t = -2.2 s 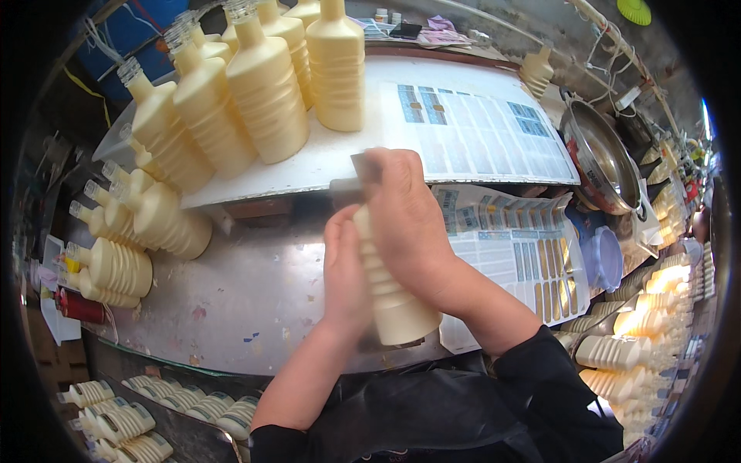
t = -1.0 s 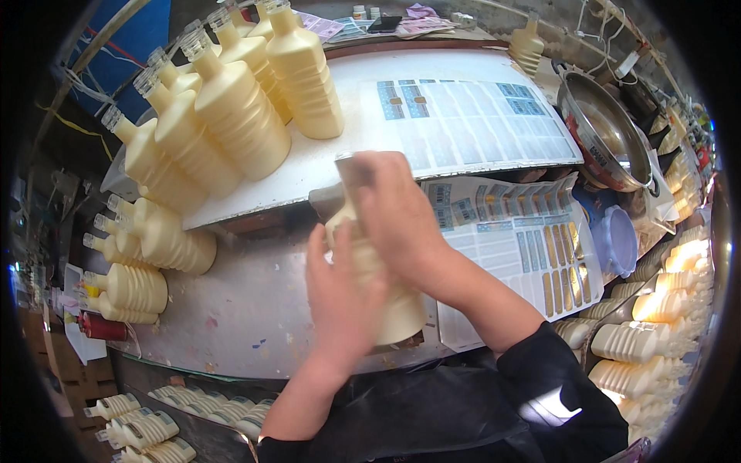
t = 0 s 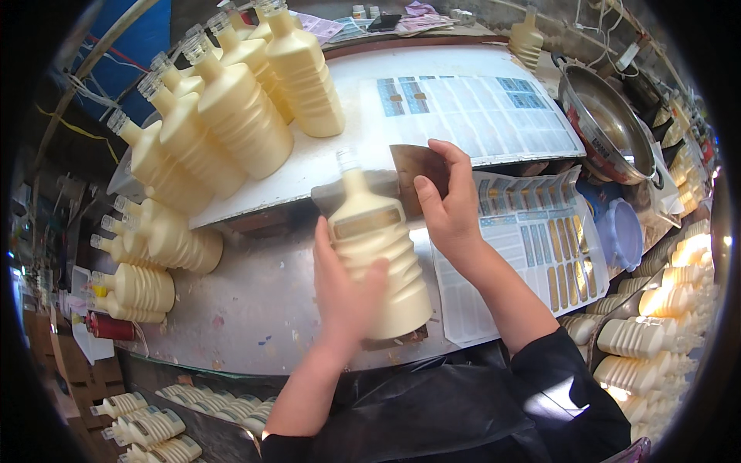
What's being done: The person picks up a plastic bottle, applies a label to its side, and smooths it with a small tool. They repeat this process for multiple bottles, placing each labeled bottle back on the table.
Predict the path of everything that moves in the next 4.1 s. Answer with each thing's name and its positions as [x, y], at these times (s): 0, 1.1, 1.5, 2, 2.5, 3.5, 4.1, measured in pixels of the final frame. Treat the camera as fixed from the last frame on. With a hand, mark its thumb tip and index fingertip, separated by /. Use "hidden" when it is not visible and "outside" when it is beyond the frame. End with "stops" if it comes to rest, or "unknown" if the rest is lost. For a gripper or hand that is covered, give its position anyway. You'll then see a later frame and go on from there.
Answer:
cream ribbed bottle with gold label: [380, 260] [376, 246] [380, 257] [376, 263] [378, 241] [373, 248] [376, 208]
flat brown scraper: [415, 171] [422, 195] [425, 204] [375, 235] [379, 232] [385, 227] hidden
left hand: [379, 260]/[323, 220] [275, 242]/[297, 224] [380, 270]/[332, 224] [376, 268]/[322, 225] [378, 263]/[324, 227] [391, 264]/[321, 220] [371, 260]/[329, 234]
right hand: [417, 180]/[426, 146] [316, 276]/[311, 266] [424, 205]/[429, 182] [404, 257]/[393, 243] [323, 272]/[317, 262] [402, 242]/[391, 226] [332, 246]/[334, 236]

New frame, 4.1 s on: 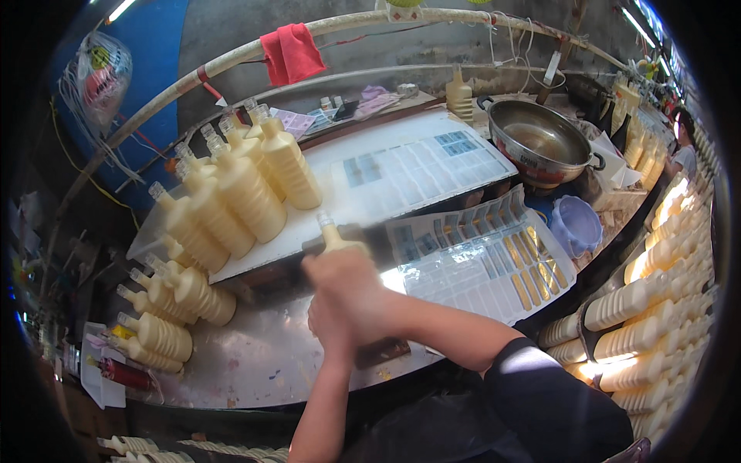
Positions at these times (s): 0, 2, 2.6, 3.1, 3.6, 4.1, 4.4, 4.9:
cream ribbed bottle with gold label: [351, 257] [353, 291] stops
flat brown scraper: hidden [364, 322] [436, 342] [418, 351] [416, 353] [414, 352] [419, 355] [412, 359]
left hand: [353, 298]/[319, 283] [381, 352]/[331, 320] [339, 326]/[327, 312] [359, 322]/[330, 310] [356, 322]/[332, 311] [354, 323]/[332, 311] [344, 332]/[328, 310] [358, 328]/[332, 312]
right hand: [319, 284]/[319, 276] [395, 317]/[380, 314] [407, 316]/[400, 300] [382, 318]/[383, 300] [380, 321]/[382, 302] [380, 320]/[382, 303] [389, 314]/[383, 298] [381, 321]/[380, 298]

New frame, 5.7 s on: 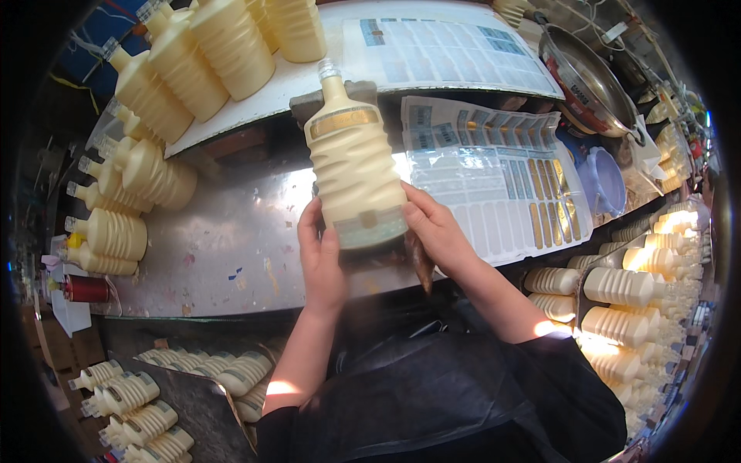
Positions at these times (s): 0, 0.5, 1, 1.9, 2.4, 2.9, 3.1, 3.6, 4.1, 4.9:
flat brown scraper: [420, 264] [439, 262] [443, 255] [428, 268] [421, 266] [403, 217] [398, 193] [381, 233] [402, 242] [407, 226]
left hand: [324, 228]/[317, 198] [360, 244]/[328, 209] [369, 241]/[332, 206] [330, 237]/[313, 199] [339, 225]/[320, 199] [341, 223]/[318, 198] [339, 226]/[320, 199] [343, 221]/[319, 197] [344, 235]/[316, 202] [385, 240]/[349, 201]
right hand: [404, 202]/[393, 182] [426, 202]/[401, 203] [432, 191]/[404, 197] [404, 208]/[396, 190] [390, 217]/[392, 195] [408, 220]/[402, 200] [408, 213]/[397, 196] [388, 228]/[396, 205] [419, 225]/[425, 211] [415, 224]/[417, 208]

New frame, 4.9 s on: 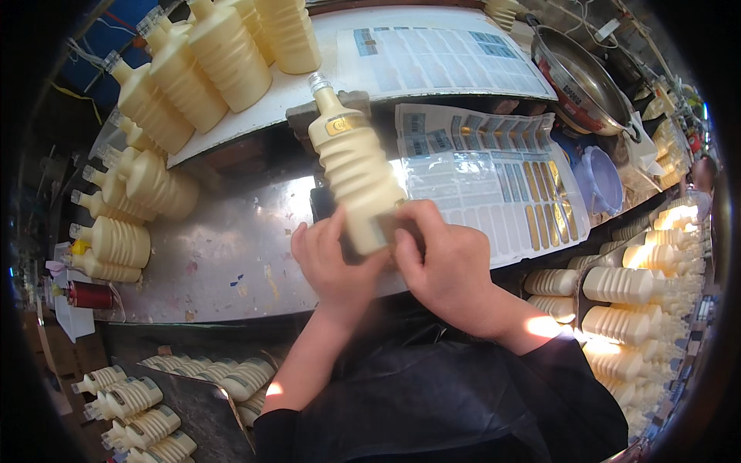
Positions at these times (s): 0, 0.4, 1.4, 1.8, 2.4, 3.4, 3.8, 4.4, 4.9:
flat brown scraper: [399, 231] [397, 234] [406, 239] [414, 231] [365, 243] [369, 244] [361, 251] [413, 232] [379, 148]
left hand: [380, 246]/[344, 208] [379, 246]/[342, 207] [328, 223]/[313, 199] [325, 228]/[315, 203] [353, 245]/[320, 212] [350, 230]/[318, 205] [319, 223]/[312, 204] [318, 225]/[310, 206] [309, 133]/[314, 130]
right hand: [408, 229]/[409, 213] [408, 228]/[410, 211] [414, 224]/[416, 211] [424, 211]/[426, 200] [389, 266]/[371, 252] [383, 237]/[388, 218] [372, 247]/[374, 226] [423, 212]/[423, 203] [385, 130]/[388, 121]

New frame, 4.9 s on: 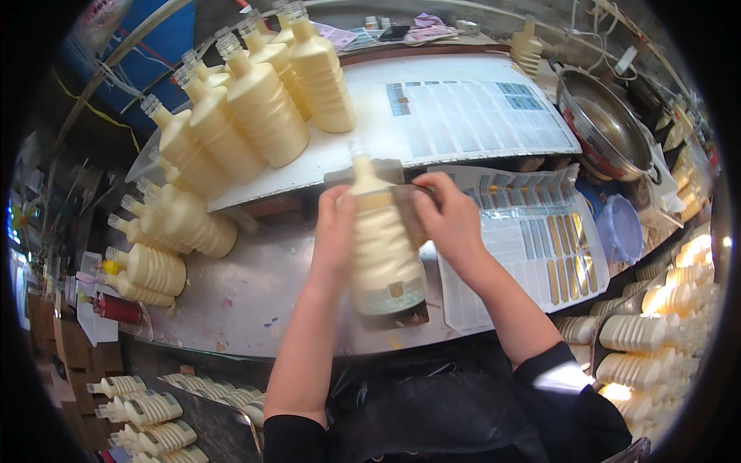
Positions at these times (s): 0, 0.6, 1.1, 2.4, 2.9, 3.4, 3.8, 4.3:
cream ribbed bottle with gold label: [382, 243] [378, 282] [203, 436] [152, 414] [150, 407] stops
flat brown scraper: [410, 212] [429, 215] [348, 230] [370, 249] [419, 273] [412, 302] [439, 293] [569, 223]
cream ribbed bottle: [200, 226] [200, 226] [200, 226] [200, 226] [203, 229] [279, 270] [389, 244] [375, 248]
left hand: [346, 195]/[350, 190] [359, 282]/[336, 255] [166, 458]/[159, 455] [132, 408]/[117, 420] [179, 201]/[167, 206] [229, 202]/[231, 190] [380, 235]/[350, 200] [364, 261]/[343, 230]
right hand: [416, 195]/[419, 185] [435, 200]/[429, 180] [340, 211]/[329, 198] [364, 235]/[356, 222] [430, 269]/[410, 246] [387, 280]/[388, 261] [403, 257]/[404, 241] [572, 179]/[572, 178]

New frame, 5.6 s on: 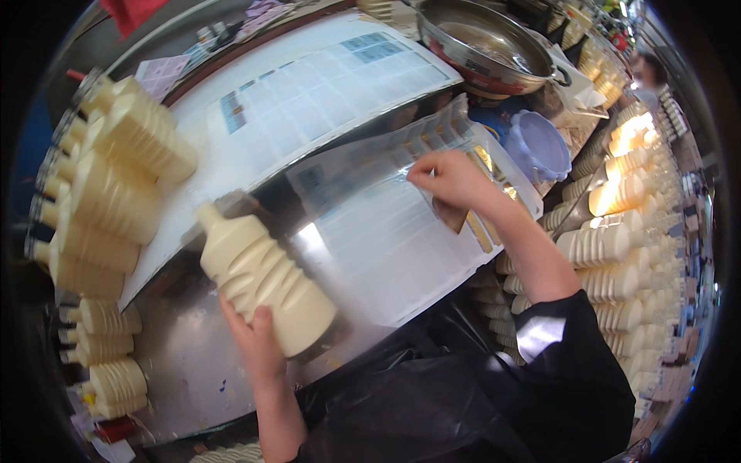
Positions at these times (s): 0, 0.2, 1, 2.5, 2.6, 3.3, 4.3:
flat brown scraper: [449, 213] [426, 232] [470, 318] [319, 260] [320, 259] [322, 263] [330, 257]
narrow blue label strip: [396, 176] [382, 185] [425, 259] [274, 239] [274, 239] [262, 246] [282, 230]
left hand: [264, 305]/[232, 275] [271, 297]/[236, 270] [263, 292]/[227, 267] [226, 258]/[223, 247] [226, 258]/[223, 247] [219, 261]/[215, 248] [221, 267]/[218, 249]
right hand: [419, 177]/[418, 172] [408, 197]/[400, 184] [454, 287]/[454, 278] [269, 232]/[275, 234] [269, 231]/[275, 233] [264, 224]/[268, 217] [275, 221]/[273, 212]

